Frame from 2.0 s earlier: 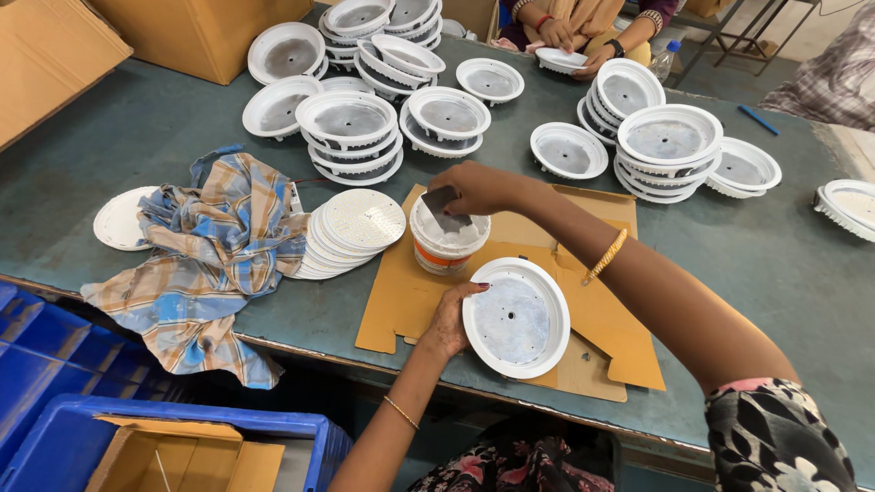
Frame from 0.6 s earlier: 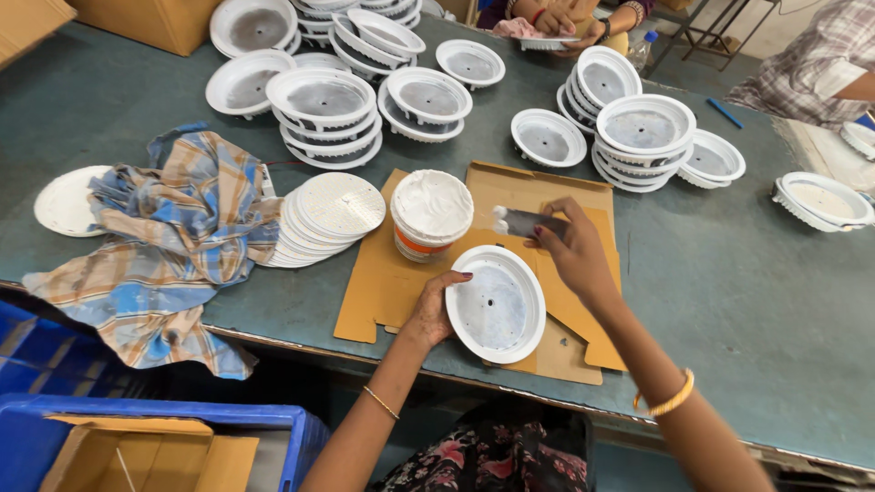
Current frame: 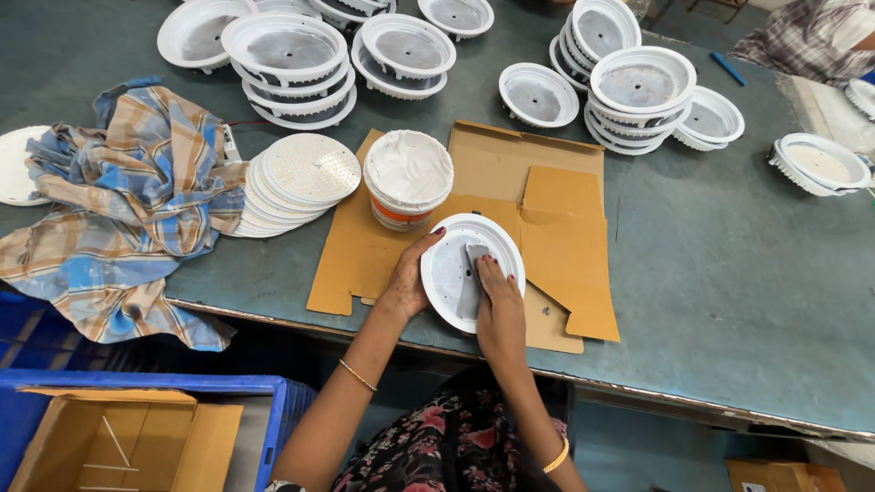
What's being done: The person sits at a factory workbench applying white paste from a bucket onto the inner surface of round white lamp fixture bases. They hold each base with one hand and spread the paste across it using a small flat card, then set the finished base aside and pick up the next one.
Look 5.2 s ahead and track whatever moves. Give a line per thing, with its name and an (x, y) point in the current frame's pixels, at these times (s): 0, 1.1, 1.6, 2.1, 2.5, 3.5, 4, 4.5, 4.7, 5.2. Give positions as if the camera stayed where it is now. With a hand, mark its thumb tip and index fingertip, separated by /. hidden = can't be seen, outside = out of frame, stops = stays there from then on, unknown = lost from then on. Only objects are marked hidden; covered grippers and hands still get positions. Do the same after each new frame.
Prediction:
round white lamp base: (470, 272) (501, 298) (502, 293) (499, 290) (504, 296) (508, 311) (506, 313) (513, 324) (513, 328) (507, 318)
flat grey scraper card: (480, 265) (538, 281) (523, 301) (491, 324) (523, 307) (522, 348) (525, 306) (550, 311) (545, 305) (541, 296)
left hand: (439, 231)/(463, 235) (496, 269)/(499, 256) (504, 258)/(502, 251) (492, 239)/(505, 246) (494, 250)/(503, 253) (492, 276)/(495, 270) (492, 284)/(494, 275) (502, 303)/(502, 286) (504, 309)/(505, 286) (487, 287)/(495, 277)
right hand: (488, 294)/(479, 260) (527, 281)/(525, 277) (512, 298)/(514, 272) (508, 350)/(490, 326) (530, 319)/(524, 297) (520, 353)/(515, 335) (523, 313)/(528, 294) (540, 306)/(542, 309) (535, 303)/(537, 302) (531, 295)/(536, 292)

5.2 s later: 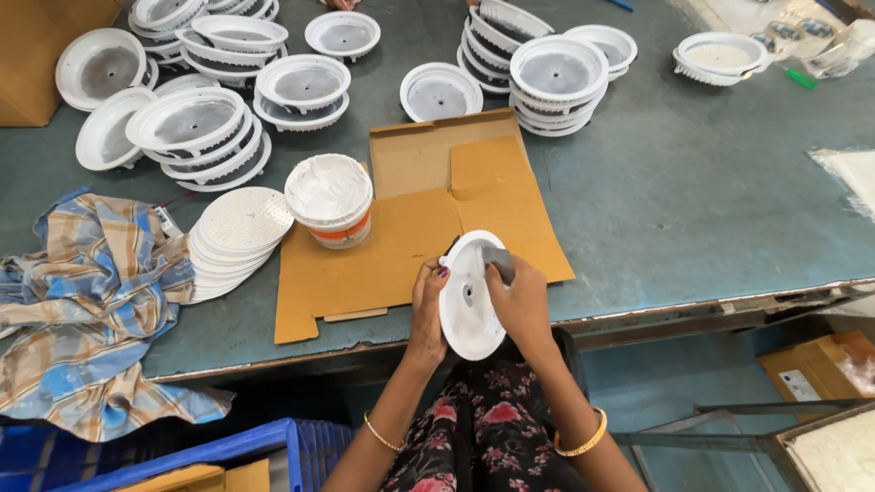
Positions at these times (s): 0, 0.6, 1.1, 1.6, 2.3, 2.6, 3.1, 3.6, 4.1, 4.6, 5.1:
round white lamp base: (473, 294) (474, 290) (475, 288) (479, 292) (471, 282) (452, 256) stops
flat grey scraper card: (498, 264) (502, 311) (500, 340) (500, 335) (515, 298) (515, 277) (518, 275) (522, 276) (525, 272) (533, 280) (474, 280)
flat white LED disc: (245, 220) (245, 220) (245, 220) (245, 220) (245, 220) (245, 220) (245, 220) (251, 212) (241, 213) (199, 196) (417, 294)
left hand: (442, 272)/(452, 261) (439, 262)/(452, 252) (439, 260)/(453, 250) (449, 273)/(455, 260) (428, 267)/(441, 257) (406, 232)/(410, 224) (290, 208)/(228, 182) (308, 217)/(231, 176) (290, 215)/(222, 182) (253, 197)/(176, 176) (367, 290)/(423, 263)
right hand: (488, 266)/(493, 261) (499, 316)/(484, 300) (493, 339)/(484, 322) (498, 337)/(491, 318) (501, 307)/(489, 296) (517, 274)/(509, 263) (520, 274)/(513, 263) (523, 275)/(516, 262) (532, 274)/(524, 263) (544, 278)/(533, 268) (476, 296)/(474, 260)

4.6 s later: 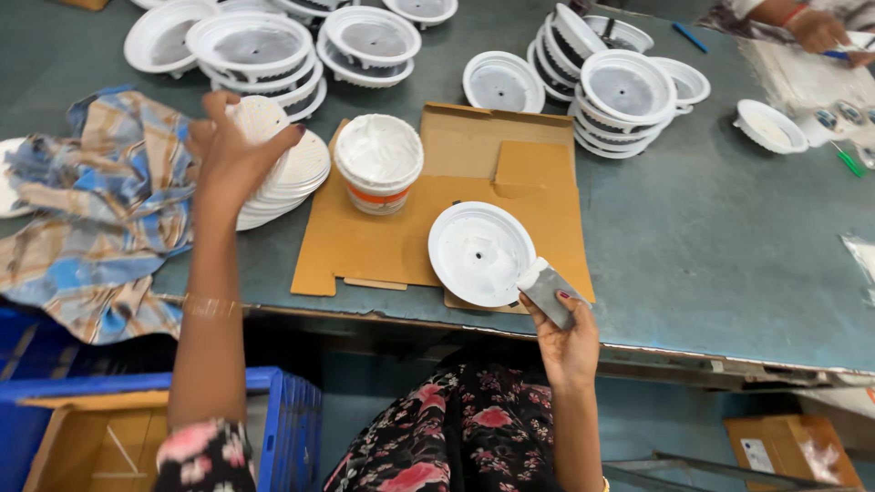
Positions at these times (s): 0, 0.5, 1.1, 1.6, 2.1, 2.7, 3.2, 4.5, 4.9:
flat grey scraper card: (552, 294) (502, 280) (467, 291) (516, 295) (524, 291) (510, 342) (502, 324) (517, 357) (530, 307)
flat white LED disc: (256, 126) (451, 281) (460, 294) (478, 293) (496, 309) (496, 304) (495, 304) (522, 297) (503, 299)
left hand: (297, 141)/(224, 99) (392, 262)/(449, 250) (415, 286)/(471, 267) (437, 285)/(471, 251) (480, 310)/(494, 267) (468, 270)/(499, 279) (450, 251)/(502, 268) (513, 308)/(500, 249) (473, 300)/(478, 247)
right hand: (565, 295)/(555, 282) (499, 296)/(506, 261) (471, 333)/(467, 289) (516, 300)/(511, 290) (513, 294)/(510, 288) (499, 326)/(500, 300) (525, 339)/(505, 321) (503, 357)/(501, 348) (521, 309)/(518, 296)

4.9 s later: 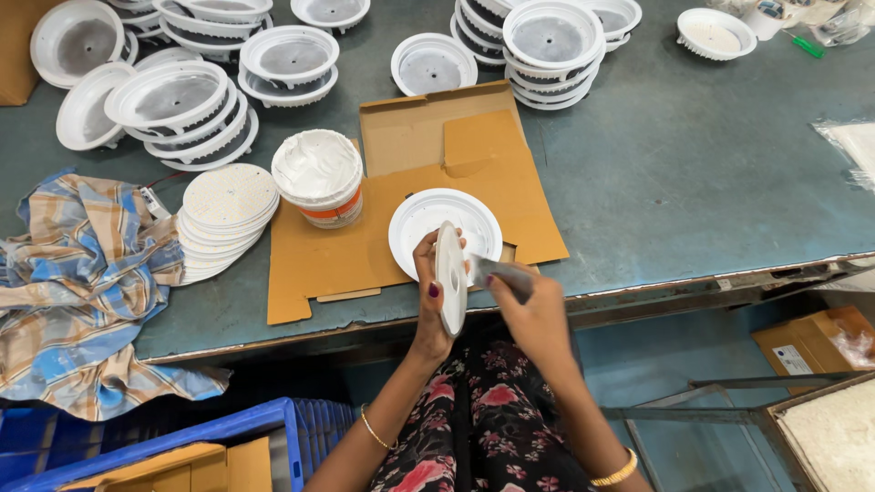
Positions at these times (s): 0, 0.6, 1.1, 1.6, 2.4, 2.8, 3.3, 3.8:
flat grey scraper card: (502, 277) (484, 283) (506, 274) (481, 313) (472, 333) (469, 287) (509, 320) (517, 327)
left hand: (438, 286)/(440, 232) (432, 288)/(442, 236) (422, 286)/(439, 233) (420, 292)/(429, 230) (419, 273)/(456, 244) (417, 256)/(478, 250) (406, 248)/(479, 248) (384, 242)/(461, 232)
right hand: (493, 282)/(489, 269) (479, 288)/(472, 267) (497, 278)/(494, 264) (480, 319)/(478, 301) (468, 327)/(456, 295) (478, 297)/(460, 267) (510, 323)/(491, 295) (516, 330)/(502, 301)

